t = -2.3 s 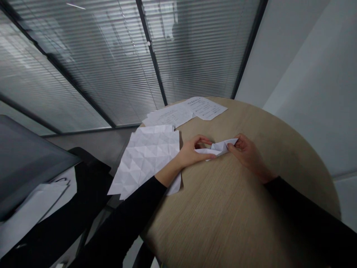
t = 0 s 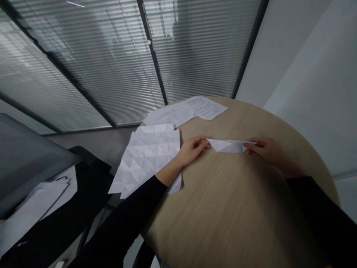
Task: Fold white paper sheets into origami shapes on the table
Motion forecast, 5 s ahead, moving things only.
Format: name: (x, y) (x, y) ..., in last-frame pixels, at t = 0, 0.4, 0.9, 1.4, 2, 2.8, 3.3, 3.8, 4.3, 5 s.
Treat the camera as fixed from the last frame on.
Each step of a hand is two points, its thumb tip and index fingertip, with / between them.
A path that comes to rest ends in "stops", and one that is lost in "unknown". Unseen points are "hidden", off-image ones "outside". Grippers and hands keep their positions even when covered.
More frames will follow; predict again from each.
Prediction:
folded white paper boat: (230, 146) (250, 131) (249, 133) (256, 128) stops
creased white paper sheet: (152, 161) (152, 161) (152, 161) (152, 161) (152, 161) (152, 161) (159, 164) (166, 160) (176, 156) (175, 156)
left hand: (209, 142)/(210, 141) (207, 143)/(207, 138) (207, 143)/(207, 139) (208, 143)/(207, 139) (208, 143)/(208, 140) (216, 148)/(215, 142) (178, 148)/(173, 136) (183, 147)/(185, 142) (183, 139)/(183, 129) (166, 137)/(158, 126)
right hand: (243, 144)/(244, 147) (260, 136)/(261, 132) (254, 140)/(252, 136) (260, 139)/(262, 136) (241, 142)/(239, 136) (224, 153)/(220, 141) (224, 153)/(219, 140) (223, 153)/(218, 142) (213, 157)/(207, 144) (213, 158)/(208, 145)

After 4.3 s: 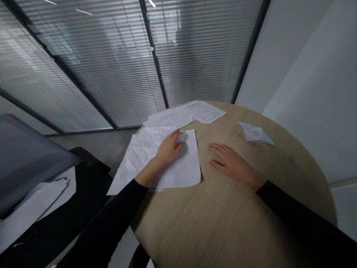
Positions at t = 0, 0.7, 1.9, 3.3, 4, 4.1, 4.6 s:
creased white paper sheet: (174, 159) (174, 159) (215, 164) (213, 164) (214, 162) stops
left hand: (182, 142)/(182, 132) (165, 140)/(158, 129) (206, 151)/(206, 142) (210, 164)/(208, 143) (210, 164)/(211, 149) (205, 159)/(209, 152) (191, 160)/(206, 154)
right hand: (211, 161)/(205, 148) (211, 161)/(206, 149) (223, 154)/(217, 146) (226, 190)/(220, 164) (224, 166)/(217, 153) (225, 165)/(218, 153) (231, 159)/(224, 151)

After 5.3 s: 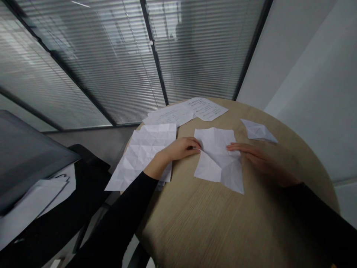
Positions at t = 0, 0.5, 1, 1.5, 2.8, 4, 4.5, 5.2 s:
creased white paper sheet: (218, 156) (217, 146) (220, 143) (219, 143) (214, 145) (216, 146) (216, 139) (218, 141)
left hand: (200, 153)/(202, 153) (197, 147)/(198, 150) (202, 145)/(195, 151) (200, 150)/(204, 146) (202, 155)/(206, 150) (209, 157)/(207, 153) (202, 146)/(202, 146) (206, 143)/(197, 145)
right hand: (243, 153)/(229, 149) (232, 157)/(230, 150) (234, 150)/(245, 160) (231, 150)/(231, 133) (214, 151)/(208, 137) (227, 146)/(223, 139) (227, 149)/(225, 140) (232, 139)/(237, 135)

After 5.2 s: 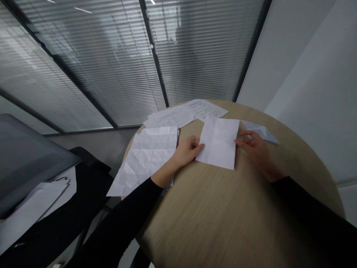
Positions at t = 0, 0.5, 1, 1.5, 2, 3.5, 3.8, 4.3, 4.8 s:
creased white paper sheet: (219, 143) (215, 151) (217, 150) (219, 146) (218, 146) (216, 149) (215, 149) (216, 148) (217, 151)
left hand: (207, 145)/(198, 146) (202, 154)/(206, 152) (202, 155)/(206, 154) (203, 147)/(198, 152) (198, 151)/(200, 152) (206, 155)/(210, 147) (208, 157)/(210, 146) (202, 152)/(208, 144) (207, 154)/(207, 140)
right hand: (233, 141)/(238, 137) (225, 154)/(218, 149) (226, 153)/(218, 149) unknown

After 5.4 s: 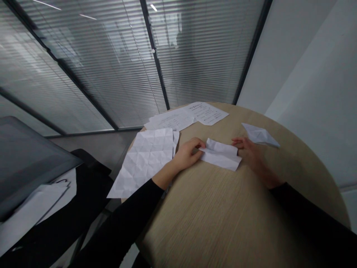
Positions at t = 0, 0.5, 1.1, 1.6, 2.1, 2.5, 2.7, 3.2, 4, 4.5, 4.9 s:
creased white paper sheet: (220, 154) (220, 166) (222, 162) (216, 160) (212, 160) stops
left hand: (203, 151)/(205, 150) (204, 153)/(204, 154) (199, 153)/(206, 156) (205, 158)/(213, 156) (204, 158)/(211, 155) (208, 161)/(210, 154) (208, 161)/(210, 154) (208, 162)/(210, 155) (207, 162)/(208, 152) (206, 157)/(201, 140) (202, 153)/(203, 138)
right hand: (241, 140)/(232, 141) (224, 157)/(223, 144) (233, 153)/(230, 150) (228, 155)/(217, 147) (221, 164)/(213, 150) (221, 170)/(215, 151) (221, 167)/(214, 150) (217, 166)/(212, 148) (228, 168)/(219, 155) (226, 163)/(220, 156) (219, 158)/(217, 154)

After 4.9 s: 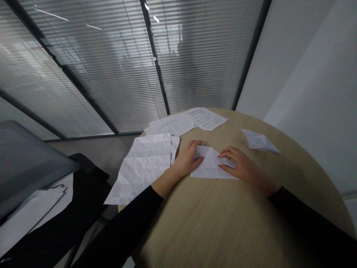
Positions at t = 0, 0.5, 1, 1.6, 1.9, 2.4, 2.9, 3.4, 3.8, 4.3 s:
left hand: (202, 158)/(204, 144) (209, 163)/(210, 164) (204, 160)/(212, 158) (204, 165)/(213, 155) (203, 161)/(210, 161) (208, 167)/(213, 165) (211, 184)/(214, 166) (204, 165)/(212, 164) (203, 165)/(211, 163) (205, 170)/(213, 165)
right hand: (220, 164)/(217, 160) (223, 161)/(215, 159) (225, 164)/(215, 157) (223, 165)/(212, 154) (229, 164)/(217, 160) (226, 167)/(217, 160) (225, 167)/(220, 161) (226, 169)/(221, 161) (225, 165)/(218, 163) (228, 165)/(220, 163)

